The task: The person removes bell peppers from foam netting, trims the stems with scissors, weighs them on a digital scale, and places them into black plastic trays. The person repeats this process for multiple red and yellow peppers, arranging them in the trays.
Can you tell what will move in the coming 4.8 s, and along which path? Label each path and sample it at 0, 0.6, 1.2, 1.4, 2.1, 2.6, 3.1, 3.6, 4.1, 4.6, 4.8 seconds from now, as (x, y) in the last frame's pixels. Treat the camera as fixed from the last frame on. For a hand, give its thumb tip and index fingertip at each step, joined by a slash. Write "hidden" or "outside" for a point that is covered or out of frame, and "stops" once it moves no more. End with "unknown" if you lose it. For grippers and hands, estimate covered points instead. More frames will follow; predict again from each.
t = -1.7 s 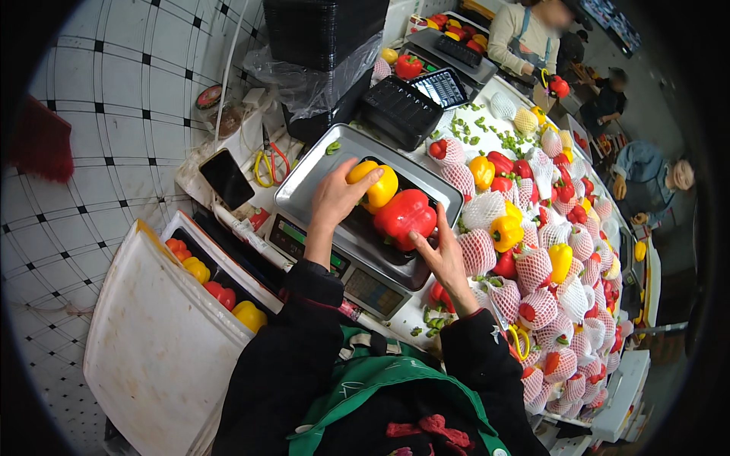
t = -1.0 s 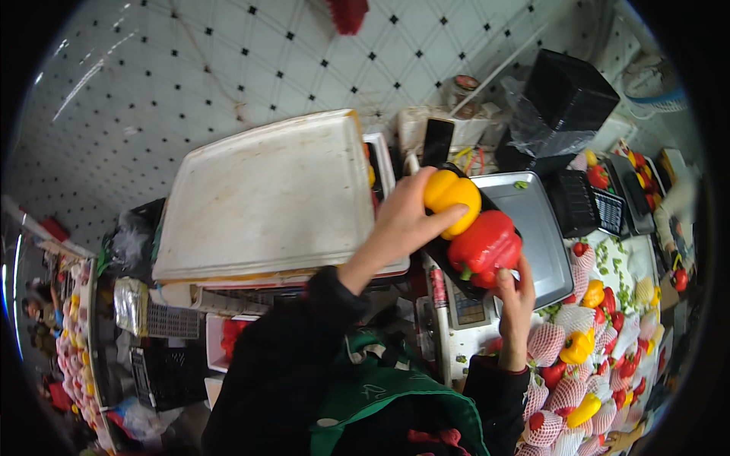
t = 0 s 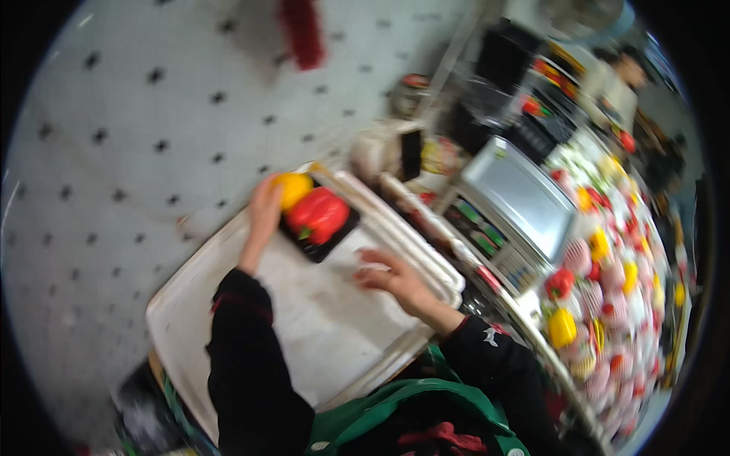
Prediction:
black plastic tray: (529, 137) (529, 137) (529, 137) (529, 137) (529, 137) (525, 137) (520, 138) (524, 137) (528, 172) (517, 192) (517, 192)
scissors with yellow and orange handles: (595, 333) (595, 333) (581, 320) (593, 322) (600, 330) (597, 337) (599, 340) (600, 340) (607, 340) (631, 318) (630, 316)
left hand: (279, 185)/(277, 174) (224, 189)/(229, 178) (508, 266)/(516, 253) (548, 282)/(548, 269) (554, 168)/(553, 159) (530, 158)/(529, 155) (511, 147)/(512, 149) (518, 140)/(523, 140) (516, 189)/(528, 188) (610, 269)/(622, 256) (612, 281)/(628, 267)
right hand: (366, 273)/(359, 254) (574, 313)/(578, 308) (578, 334)/(584, 328) (588, 332)/(598, 329) (594, 338)/(603, 342) (593, 341)/(603, 347) (596, 343)/(604, 349) (597, 344)/(606, 349) (601, 340)/(608, 346) (624, 319)/(623, 328) (622, 317)/(620, 326)

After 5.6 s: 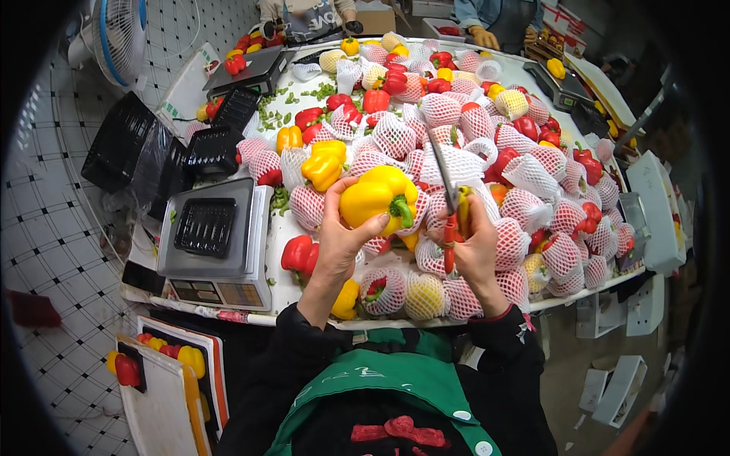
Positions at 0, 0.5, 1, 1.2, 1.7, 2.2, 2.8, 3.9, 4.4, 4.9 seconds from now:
yellow bell pepper: (379, 201) (338, 234) (336, 237) (330, 235) (341, 241) (222, 206) (210, 221) stops
red bell pepper: (300, 255) (300, 255) (300, 255) (300, 255) (300, 255) (300, 255) (300, 255) (321, 248) (307, 275) (265, 239)
scissors with yellow and orange handles: (453, 209) (411, 240) (406, 229) (416, 207) (405, 205) (394, 230) (368, 254) (337, 237) hidden hidden
left hand: (383, 215)/(355, 179) (317, 234)/(329, 224) (314, 231)/(326, 230) (307, 230)/(327, 226) (301, 238)/(336, 230) (217, 228)/(207, 190) (231, 243)/(239, 225) (323, 272)/(323, 238) (283, 300)/(284, 246) (181, 213)/(184, 215)
right hand: (425, 231)/(453, 209) (416, 256)/(438, 232) (417, 234)/(438, 229) (408, 227)/(426, 222) (377, 226)/(383, 217) (382, 254)/(395, 244) (362, 272)/(377, 261) (343, 256)/(360, 245) (305, 304)/(314, 239) (250, 256)/(261, 205)

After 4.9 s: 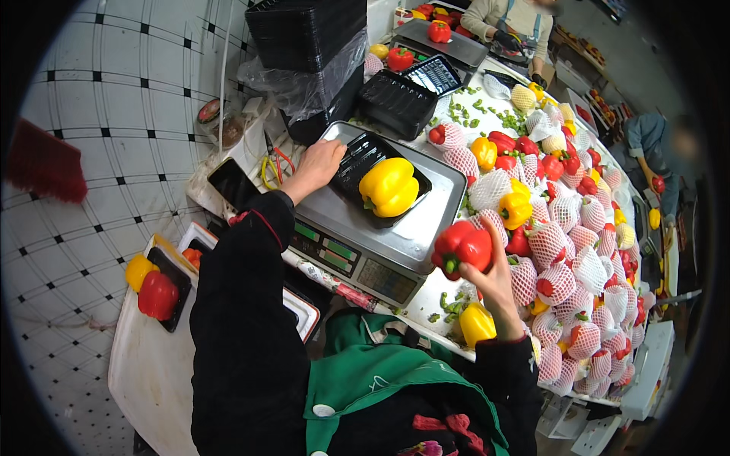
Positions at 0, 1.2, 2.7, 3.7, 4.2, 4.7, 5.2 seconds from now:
black plastic tray: (380, 177) (380, 177) (374, 200) (380, 211) (379, 215) (304, 290) (177, 377)
yellow bell pepper: (389, 187) (389, 187) (373, 167) (352, 185) (354, 191) (263, 269) (155, 361)
red bell pepper: (462, 249) (413, 204) (396, 205) (398, 206) (396, 211) (332, 278) (176, 383)
left hand: (345, 148)/(339, 149) (318, 128)/(321, 119) (351, 183)/(370, 143) (358, 187)/(343, 169) (359, 191)/(346, 172) (265, 275)/(245, 246) (145, 353)/(147, 343)
right hand: (461, 267)/(483, 218) (482, 256)/(480, 249) (396, 216)/(415, 182) (415, 217)/(423, 194) (422, 212)/(417, 198) (371, 269)/(361, 239) (203, 386)/(200, 349)

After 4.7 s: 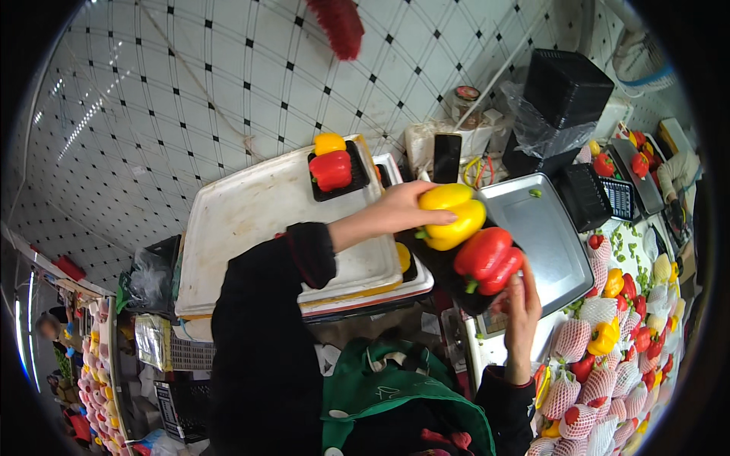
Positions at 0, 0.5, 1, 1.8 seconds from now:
black plastic tray: (465, 251) (285, 229) (287, 191) (287, 191)
yellow bell pepper: (452, 215) (279, 204) (289, 167) (289, 167)
red bell pepper: (488, 260) (288, 229) (287, 196) (287, 196)
scissors with yellow and orange handles: (542, 380) (542, 380) (542, 380) (536, 366)
left hand: (453, 218)/(444, 194) (276, 193)/(281, 191) (275, 150)/(279, 141) (553, 324)/(559, 316)
right hand: (515, 276)/(519, 256) (304, 251)/(326, 230) (283, 246)/(284, 235) (526, 383)/(535, 386)

